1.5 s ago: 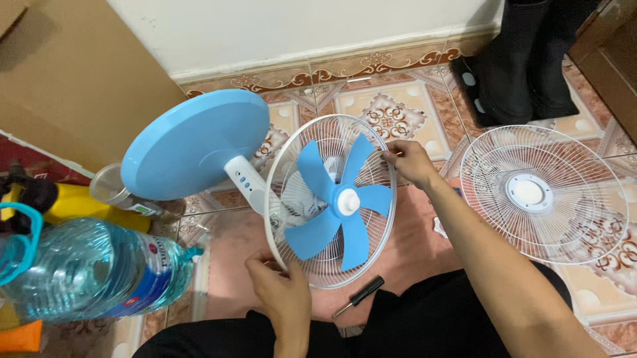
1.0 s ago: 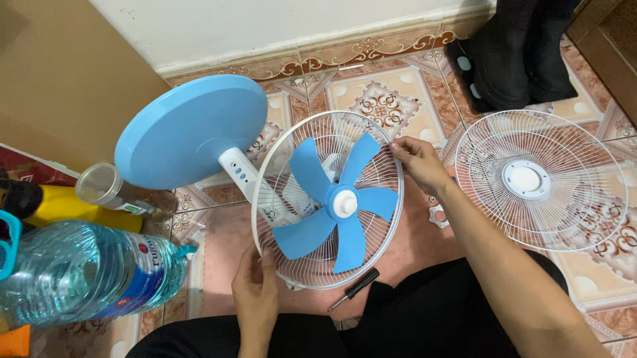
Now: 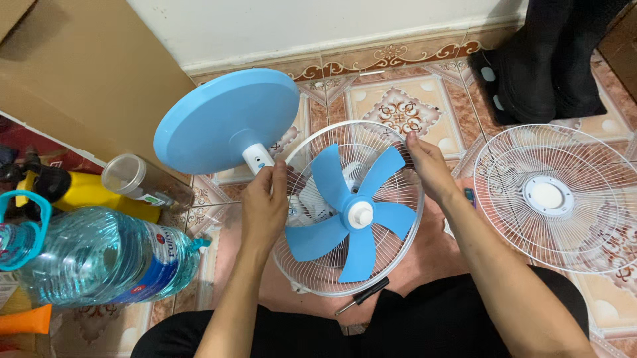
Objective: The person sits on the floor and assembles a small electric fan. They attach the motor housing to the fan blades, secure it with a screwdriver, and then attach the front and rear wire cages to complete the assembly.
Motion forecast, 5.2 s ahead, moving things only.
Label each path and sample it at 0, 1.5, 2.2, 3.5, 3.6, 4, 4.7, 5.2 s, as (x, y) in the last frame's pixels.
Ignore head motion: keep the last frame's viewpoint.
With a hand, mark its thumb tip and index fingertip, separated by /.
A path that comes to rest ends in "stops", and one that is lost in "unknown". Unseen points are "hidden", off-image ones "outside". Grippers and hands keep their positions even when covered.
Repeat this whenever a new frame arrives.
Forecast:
white plastic rim ring: (347, 208) (359, 218) (581, 124) (515, 195) stops
left hand: (280, 170)/(290, 187) (285, 178)/(292, 188) (262, 209)/(264, 190) (336, 257)/(340, 230) (333, 253)/(341, 227) (329, 248)/(341, 225) stops
right hand: (411, 133)/(399, 144) (421, 169)/(416, 173) outside (365, 216)/(377, 219) (362, 218)/(374, 219) (366, 234)/(368, 228) (358, 223)/(372, 224) (360, 227)/(368, 220)

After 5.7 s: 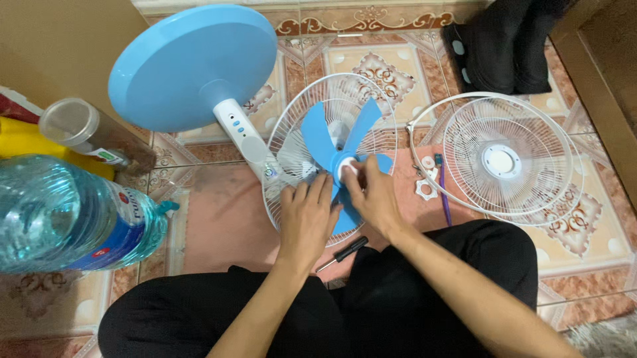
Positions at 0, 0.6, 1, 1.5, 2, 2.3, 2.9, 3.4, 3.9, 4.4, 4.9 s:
left hand: (344, 212)/(332, 181) (332, 206)/(328, 180) (333, 210)/(328, 182) (334, 207)/(328, 182) stops
right hand: (345, 175)/(356, 175) (346, 183)/(352, 179) (361, 169)/(357, 176) (349, 198)/(363, 178) (352, 180)/(364, 183) (353, 183)/(354, 169) (351, 181)/(367, 188) (352, 187)/(356, 175) (347, 192)/(355, 165) (358, 188)/(349, 174) (353, 177)/(372, 192)

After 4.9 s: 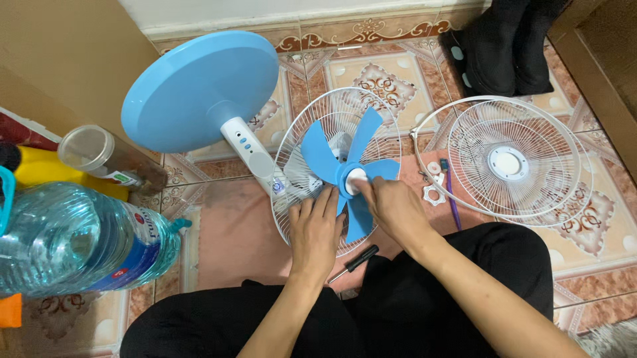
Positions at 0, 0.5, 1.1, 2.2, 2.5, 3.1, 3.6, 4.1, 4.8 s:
blue five-blade propeller: (352, 179) (351, 177) (352, 178) (559, 143) (515, 157) stops
white blade cap: (356, 181) (358, 179) (379, 242) (382, 243) (382, 243) (378, 247) (483, 170) (483, 179) (483, 179)
left hand: (346, 219)/(337, 194) (346, 218)/(338, 194) (346, 217)/(337, 193) (376, 245)/(376, 228) (368, 248)/(372, 235) (372, 250)/(373, 247) (371, 247)/(375, 236) (335, 193)/(349, 186) (339, 177)/(354, 181)
right hand: (359, 187)/(379, 200) (361, 194)/(377, 199) (376, 240)/(382, 220) (543, 164)/(548, 166) (506, 171)/(515, 172) (366, 248)/(373, 246) (479, 165)/(488, 158) (348, 187)/(350, 180) (364, 197)/(356, 193)

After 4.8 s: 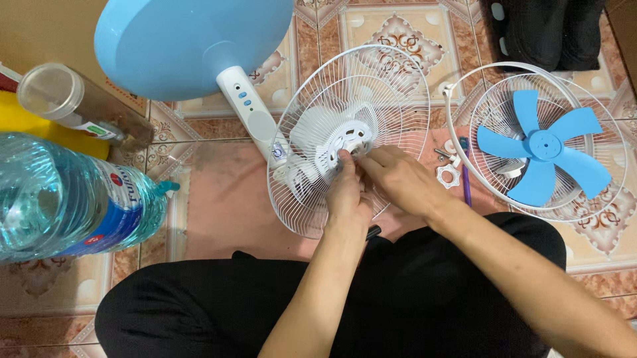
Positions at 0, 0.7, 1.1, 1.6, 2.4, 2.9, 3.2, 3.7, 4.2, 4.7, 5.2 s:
white rear wire cage: (347, 142) (347, 142) (346, 139) (346, 137) (346, 140) (346, 140) (346, 140) (350, 138) (351, 137) (353, 132) (360, 150)
left hand: (344, 151)/(360, 156) (355, 194)/(352, 181) (291, 153)/(284, 130) (281, 144)/(291, 131) (278, 147)/(289, 135) (279, 146)/(290, 133) (279, 149)/(290, 136) (279, 149)/(289, 135) (273, 153)/(286, 141) (266, 154)/(280, 139) (284, 162)/(297, 149)
right hand: (370, 176)/(363, 171) (358, 178)/(368, 150) (334, 165)/(357, 143) (341, 170)/(350, 142) (349, 179)/(350, 132) (342, 169)/(360, 141) (345, 171)/(352, 141) (350, 168)/(344, 164) (343, 165)/(350, 142) (354, 168)/(356, 131) (371, 178)/(356, 168)

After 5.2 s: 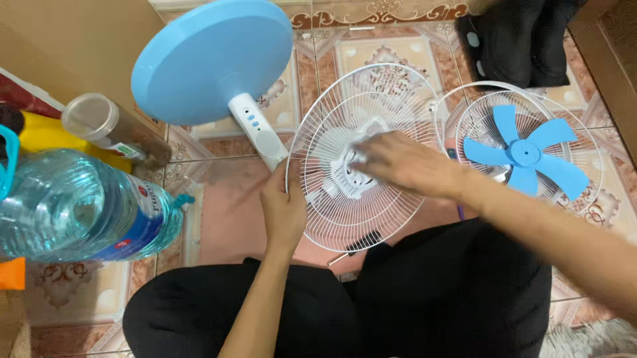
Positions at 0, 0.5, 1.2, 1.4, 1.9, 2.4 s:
right hand: (371, 181)/(357, 173) (351, 179)/(368, 156) (355, 185)/(357, 184) (352, 195)/(346, 158) (346, 176)/(354, 160) (349, 178)/(363, 158)

